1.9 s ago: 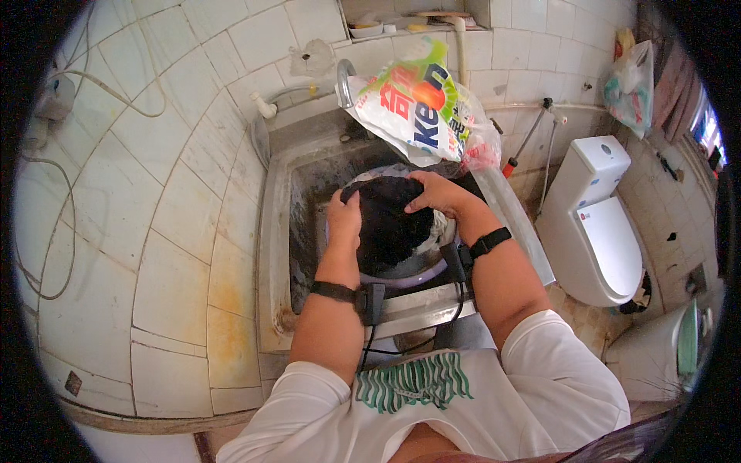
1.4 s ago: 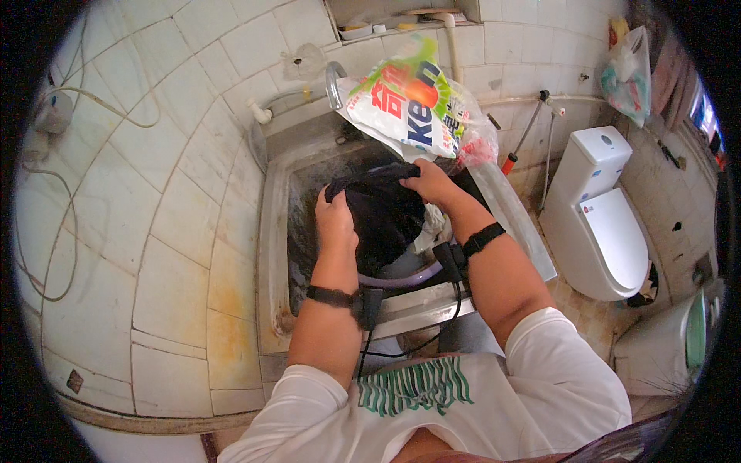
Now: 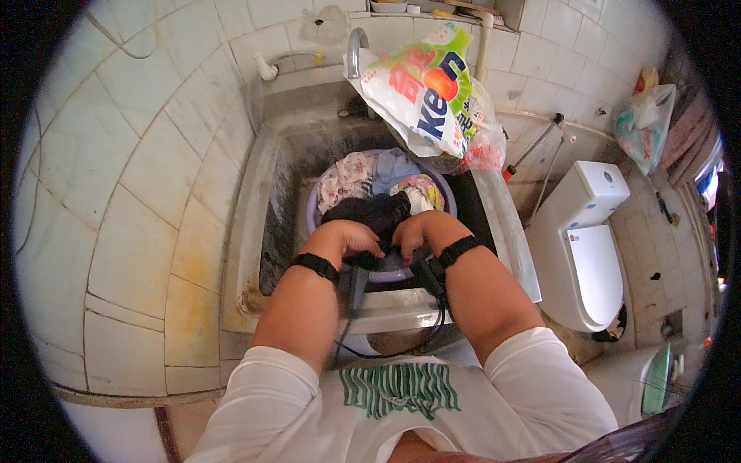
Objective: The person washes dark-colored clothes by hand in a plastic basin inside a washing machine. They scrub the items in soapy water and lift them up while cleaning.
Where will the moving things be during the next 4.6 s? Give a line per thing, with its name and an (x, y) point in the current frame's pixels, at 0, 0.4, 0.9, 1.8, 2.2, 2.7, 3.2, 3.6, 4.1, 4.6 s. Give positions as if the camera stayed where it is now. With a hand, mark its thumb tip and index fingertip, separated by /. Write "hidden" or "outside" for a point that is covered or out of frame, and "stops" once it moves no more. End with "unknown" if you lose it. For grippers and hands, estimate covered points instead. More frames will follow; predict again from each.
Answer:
black garment: (376, 220) (381, 234) (372, 219) (385, 230) (372, 241) (378, 222) (378, 223) (377, 226) (383, 233) (393, 215)
left hand: (384, 258)/(375, 245) (383, 237)/(376, 231) (340, 176)/(352, 178) (375, 179)/(396, 186) (344, 180)/(366, 178) (341, 179)/(359, 177) (344, 165)/(353, 167) (347, 172)/(360, 173) (361, 183)/(379, 185) (369, 168)/(385, 172)
right hand: (409, 260)/(397, 243) (400, 242)/(396, 241) (380, 182)/(377, 167) (379, 182)/(386, 177) (352, 206)/(359, 194) (377, 186)/(370, 180) (363, 202)/(378, 191) (361, 191)/(366, 176) (358, 186)/(375, 184) (392, 170)/(400, 168)

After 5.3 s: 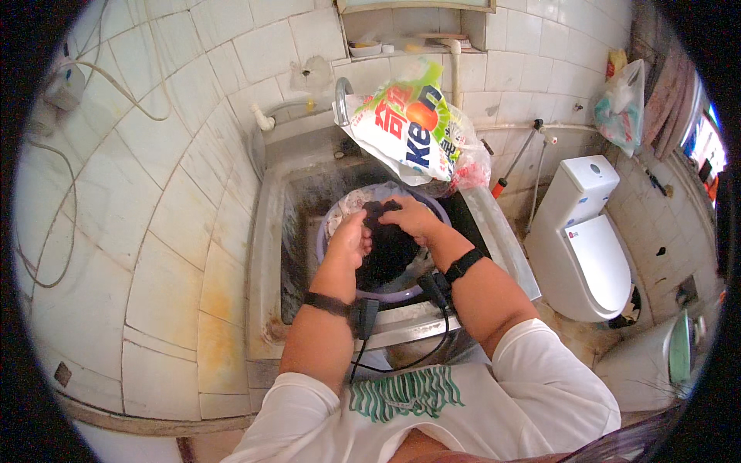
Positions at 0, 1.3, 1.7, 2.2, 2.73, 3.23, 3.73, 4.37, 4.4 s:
black garment: (388, 245) (380, 235) (385, 232) (387, 237) (382, 240) (382, 238) (393, 249) (385, 260) (383, 264)
left hand: (362, 210)/(365, 223) (372, 230)/(372, 233) (370, 228)/(373, 231) (368, 207)/(385, 217) (352, 207)/(352, 208) (358, 205)/(362, 205) (370, 208)/(381, 209) (364, 215)/(381, 216) (362, 216)/(380, 215)
right hand: (382, 220)/(383, 210) (406, 277)/(385, 267) (402, 277)/(392, 275) (395, 205)/(393, 194) (378, 223)/(382, 218) (385, 206)/(391, 199) (380, 207)/(387, 205) (367, 224)/(373, 218) (361, 229)/(368, 223)

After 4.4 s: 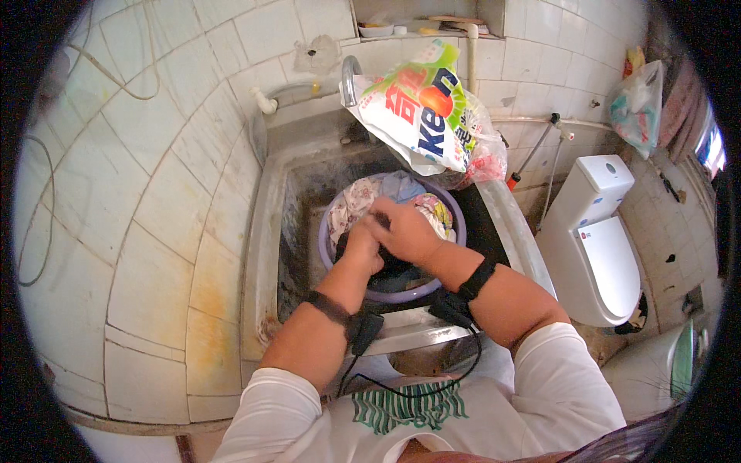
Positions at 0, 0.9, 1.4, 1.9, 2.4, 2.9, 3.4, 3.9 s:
black garment: (391, 260) (385, 235) (401, 245) (386, 246) (386, 250) (394, 245) (403, 252) (407, 251)
left hand: (370, 207)/(389, 207) (349, 199)/(336, 195) (389, 241)/(390, 225) (361, 241)/(343, 227) (351, 210)/(342, 210) (346, 213)/(347, 215) (360, 253)/(350, 223) (379, 260)/(368, 233)
right hand: (369, 222)/(376, 215) (406, 214)/(408, 202) (429, 215)/(419, 210) (409, 272)/(413, 264) (426, 258)/(427, 251) (424, 196)/(428, 186) (420, 211)/(405, 194) (429, 217)/(427, 201)

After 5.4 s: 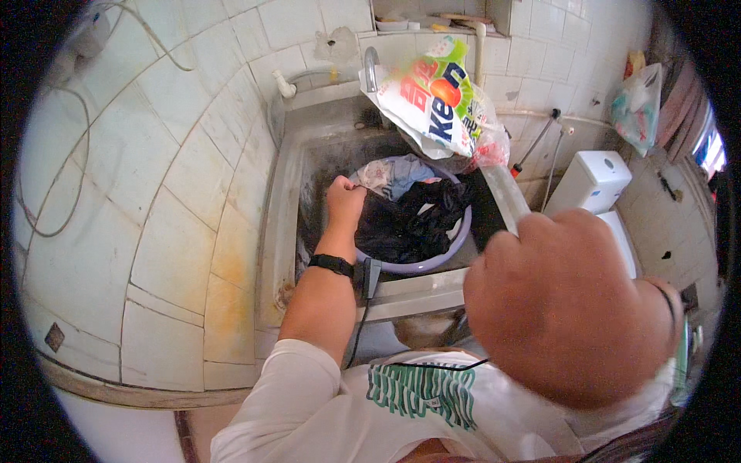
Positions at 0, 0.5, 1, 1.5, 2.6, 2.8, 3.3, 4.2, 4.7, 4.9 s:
black garment: (408, 222) (393, 223) (393, 223) (393, 223) (393, 223) (393, 223) (393, 223) (391, 227) (401, 229) (390, 231)
left hand: (363, 191)/(354, 190) (285, 130)/(275, 114) unknown
right hand: (514, 311)/(521, 309) (605, 108)/(602, 91) unknown

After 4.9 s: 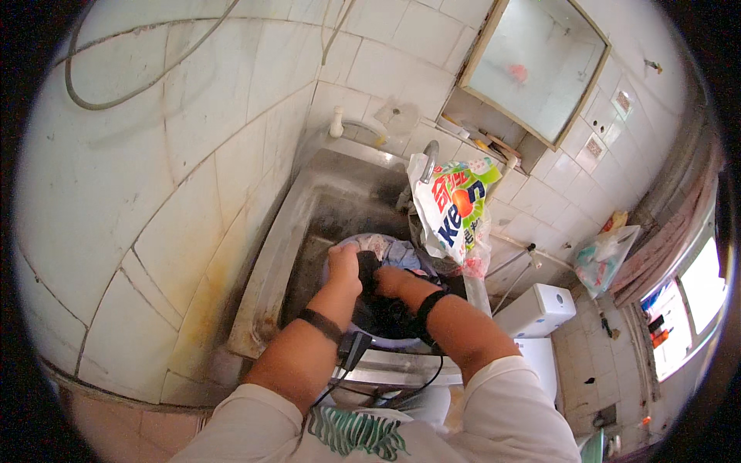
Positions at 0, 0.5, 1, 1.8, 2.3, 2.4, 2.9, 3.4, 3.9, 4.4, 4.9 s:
black garment: (376, 303) (399, 285) (404, 271) (407, 289) (411, 287) (411, 291) (389, 292) (391, 292) (400, 284) (406, 290) (405, 291)
left hand: (356, 245)/(356, 250) (368, 258)/(359, 242) (373, 243)/(363, 227) (388, 284)/(391, 259) (372, 263)/(371, 248) (366, 249)/(367, 231) (368, 242)/(370, 224) (373, 245)/(382, 233) (365, 259)/(385, 246) (379, 261)/(381, 257) (385, 250)/(385, 245)
right hand: (379, 292)/(381, 283) (429, 241)/(425, 233) (450, 223)/(447, 209) (429, 245)/(424, 233) (471, 254)/(472, 240) (462, 262)/(462, 248) (395, 269)/(393, 248) (404, 277)/(397, 254) (461, 228)/(465, 220) (467, 234)/(462, 228) (459, 255)/(452, 249)

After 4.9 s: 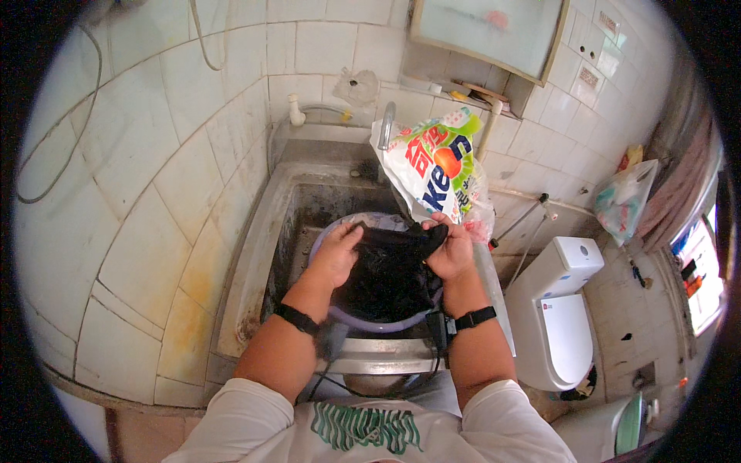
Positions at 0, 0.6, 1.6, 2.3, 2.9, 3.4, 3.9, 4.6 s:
black garment: (386, 271) (376, 281) (381, 278) (384, 275) (382, 297) (384, 286) (404, 265) (370, 258)
left hand: (359, 229)/(362, 223) (334, 212)/(340, 207) (352, 216)/(377, 224) (359, 229)/(364, 242) (359, 234)/(377, 245) (369, 225)/(384, 235) (396, 280)/(374, 268) (334, 172)/(329, 169)
right hand: (443, 220)/(433, 215) (393, 261)/(393, 254) (392, 245)/(384, 235) (401, 229)/(397, 228) (367, 245)/(374, 240) (378, 254)/(380, 244) (453, 203)/(444, 197) (456, 202)/(449, 197)

